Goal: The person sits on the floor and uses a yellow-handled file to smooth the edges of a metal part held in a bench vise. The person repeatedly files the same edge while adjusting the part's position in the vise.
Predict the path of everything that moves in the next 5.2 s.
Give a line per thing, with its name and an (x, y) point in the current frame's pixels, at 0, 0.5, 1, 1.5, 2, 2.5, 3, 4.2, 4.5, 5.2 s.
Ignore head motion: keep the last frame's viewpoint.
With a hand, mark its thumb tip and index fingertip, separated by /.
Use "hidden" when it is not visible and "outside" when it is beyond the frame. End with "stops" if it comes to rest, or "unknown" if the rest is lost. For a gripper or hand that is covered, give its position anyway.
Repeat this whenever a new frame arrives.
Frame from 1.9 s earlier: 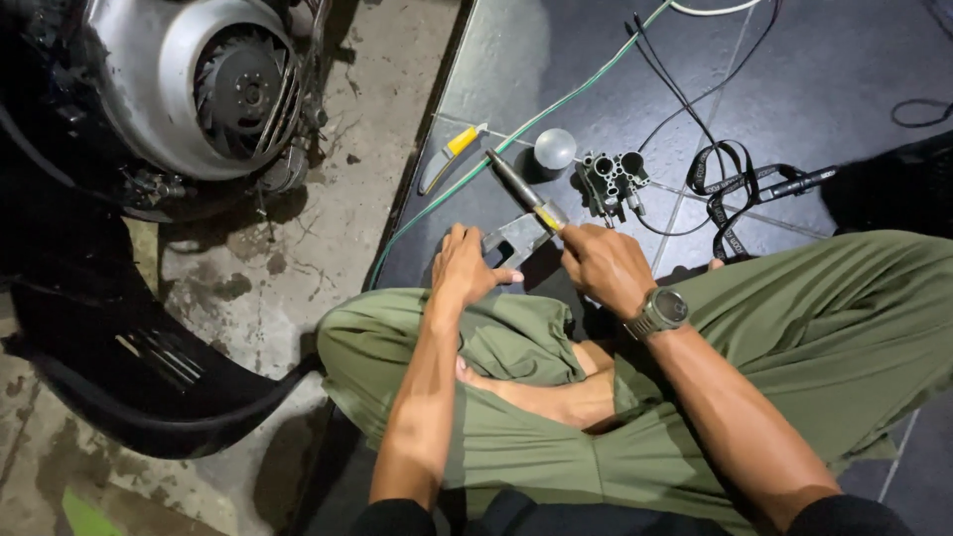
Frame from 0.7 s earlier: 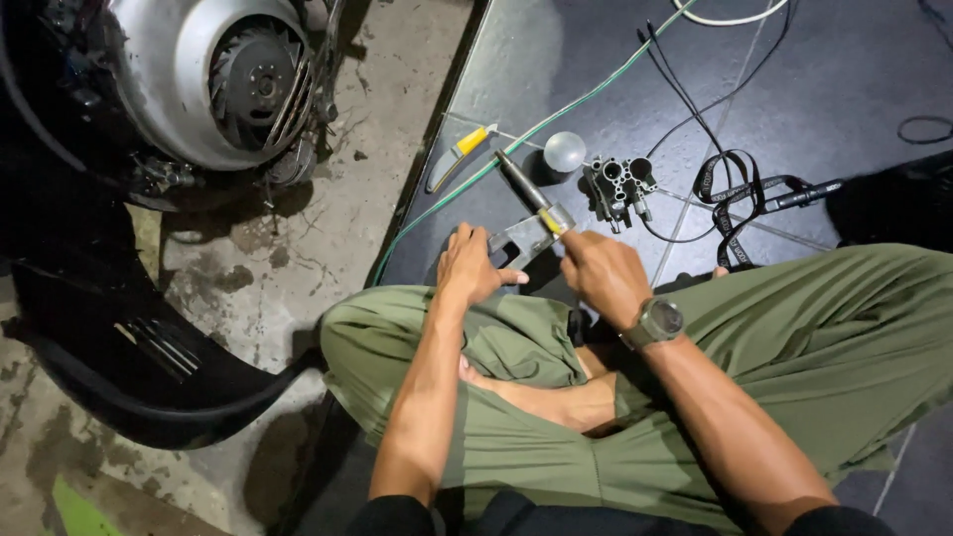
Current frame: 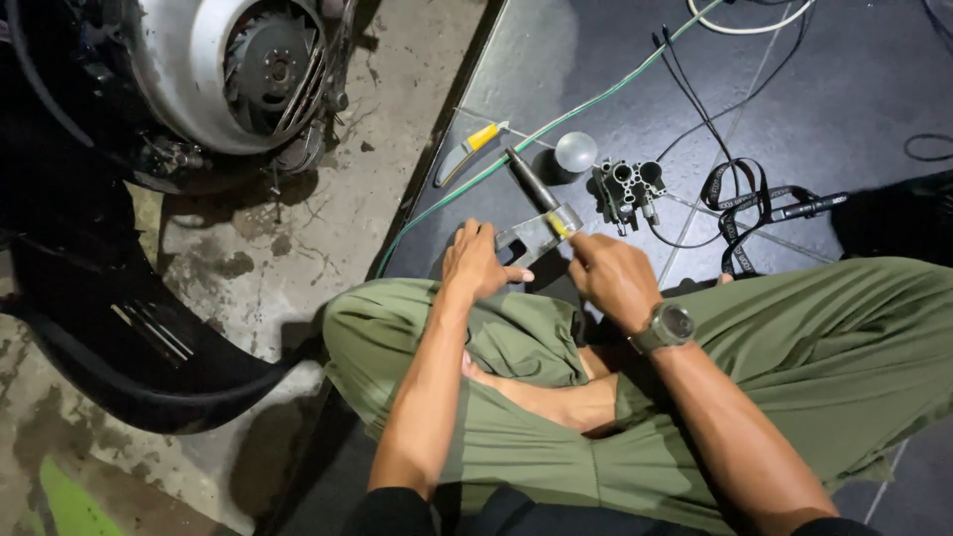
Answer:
small yellow-headed brush-like hand tool: (560, 228) (531, 249) (560, 225) (544, 232) (535, 236) (554, 223) (526, 242) (547, 227) (531, 241) (527, 243)
right hand: (575, 258)/(580, 253) (547, 281)/(554, 274) (575, 256)/(583, 253) (560, 263)/(561, 253) (549, 267)/(553, 254) (567, 255)/(572, 250) (542, 275)/(545, 265) (561, 256)/(560, 246) (544, 268)/(546, 261) (541, 273)/(542, 268)

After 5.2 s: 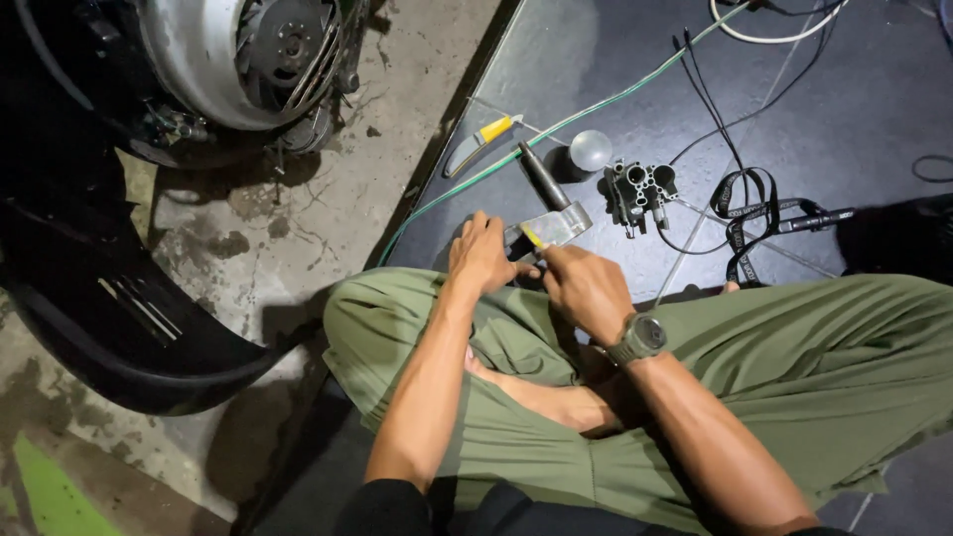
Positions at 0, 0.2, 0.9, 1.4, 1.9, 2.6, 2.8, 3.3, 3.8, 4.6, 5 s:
small yellow-headed brush-like hand tool: (536, 240) (563, 220) (561, 218) (544, 239) (554, 232) (553, 226) (565, 241) (560, 224) (570, 233) (581, 234) (578, 227)
right hand: (549, 270)/(549, 266) (576, 251)/(581, 249) (575, 249)/(578, 249) (557, 267)/(559, 262) (569, 259)/(568, 253) (566, 254)/(571, 258) (578, 271)/(587, 278) (570, 254)/(584, 261) (583, 259)/(591, 265) (597, 260)/(599, 261) (592, 254)/(597, 257)

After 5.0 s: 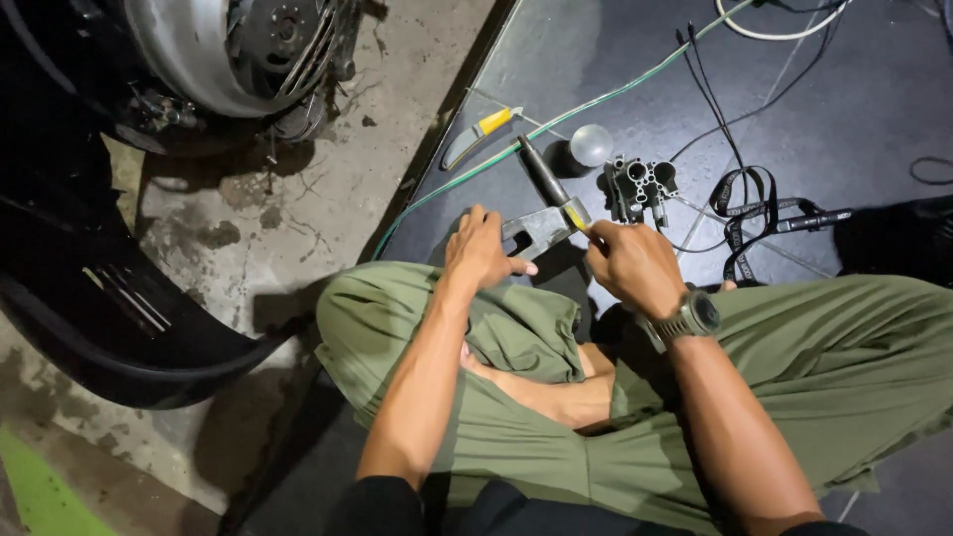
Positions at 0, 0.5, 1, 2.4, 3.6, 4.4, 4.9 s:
small yellow-headed brush-like hand tool: (578, 220) (581, 220) (590, 223) (596, 211) (582, 223) (576, 212) (580, 223)
right hand: (591, 248)/(595, 251) (591, 244)/(597, 250) (605, 250)/(607, 251) (608, 233)/(605, 226) (599, 248)/(599, 245) (593, 238)/(591, 234) (590, 256)/(600, 261)

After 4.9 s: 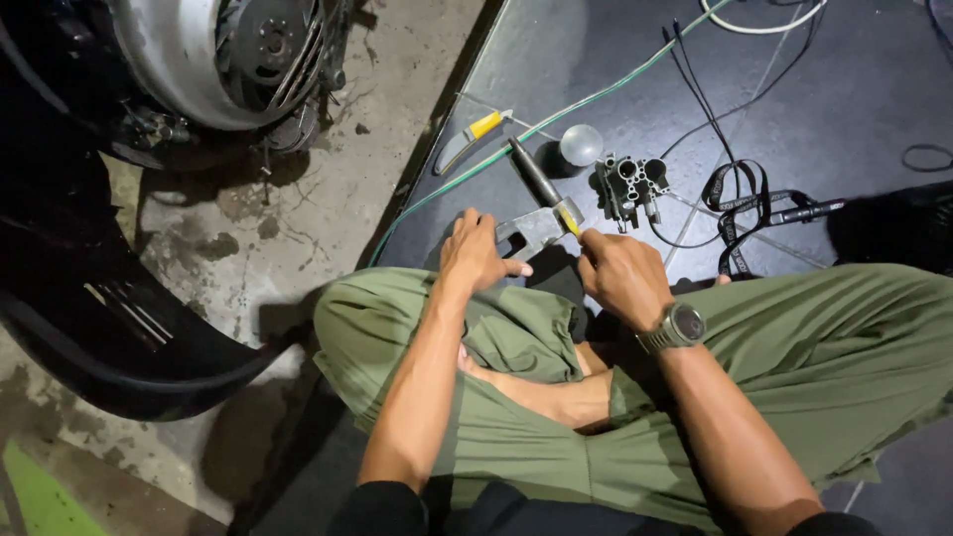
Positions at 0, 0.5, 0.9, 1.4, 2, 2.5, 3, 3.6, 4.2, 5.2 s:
small yellow-headed brush-like hand tool: (572, 223) (562, 208) (570, 201) (559, 230) (561, 238) (554, 247) (546, 252) (541, 259) (541, 257) (549, 247)
right hand: (583, 256)/(593, 261) (571, 241)/(578, 239) (578, 232)/(581, 227) (576, 258)/(578, 255) (580, 268)/(586, 267) (571, 278)/(581, 277) (560, 286)/(572, 284) (554, 295)/(570, 291) (556, 292)/(567, 285) (562, 280)/(575, 277)

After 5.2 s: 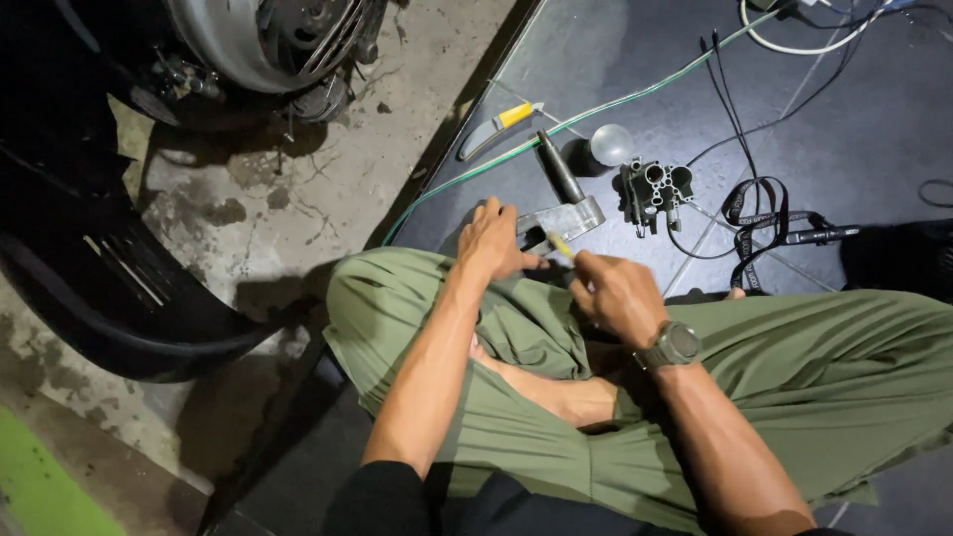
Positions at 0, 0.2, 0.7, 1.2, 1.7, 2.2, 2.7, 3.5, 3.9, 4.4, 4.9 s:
small yellow-headed brush-like hand tool: (563, 247) (550, 255) (562, 249) (562, 247) (549, 258) (566, 249) (566, 247) (577, 242) (588, 238) (591, 237) (574, 244)
right hand: (573, 281)/(586, 280) (561, 289)/(576, 287) (569, 281)/(583, 278) (574, 280)/(586, 278) (562, 289)/(578, 289) (577, 281)/(591, 279) (576, 277)/(592, 277) (588, 275)/(601, 272) (597, 271)/(611, 268) (603, 265)/(609, 257) (589, 273)/(589, 265)

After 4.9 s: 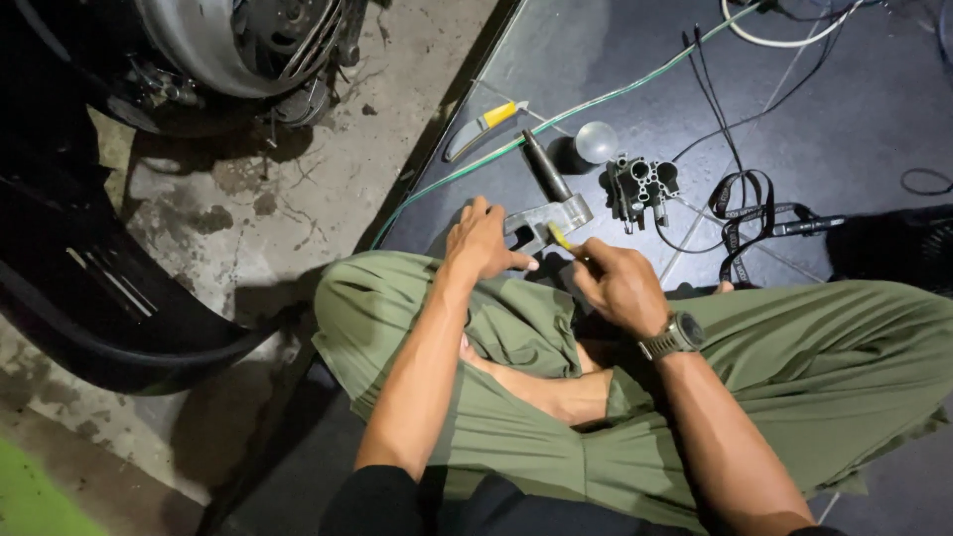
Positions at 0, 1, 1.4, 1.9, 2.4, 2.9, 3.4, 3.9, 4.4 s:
small yellow-headed brush-like hand tool: (563, 240) (567, 217) (566, 218) (585, 205) (593, 196) (594, 196) (595, 197) (592, 198) (589, 203)
right hand: (579, 268)/(579, 260) (588, 248)/(589, 239) (584, 247)/(584, 236) (604, 231)/(601, 223) (607, 223)/(606, 215) (608, 226)/(605, 218) stops

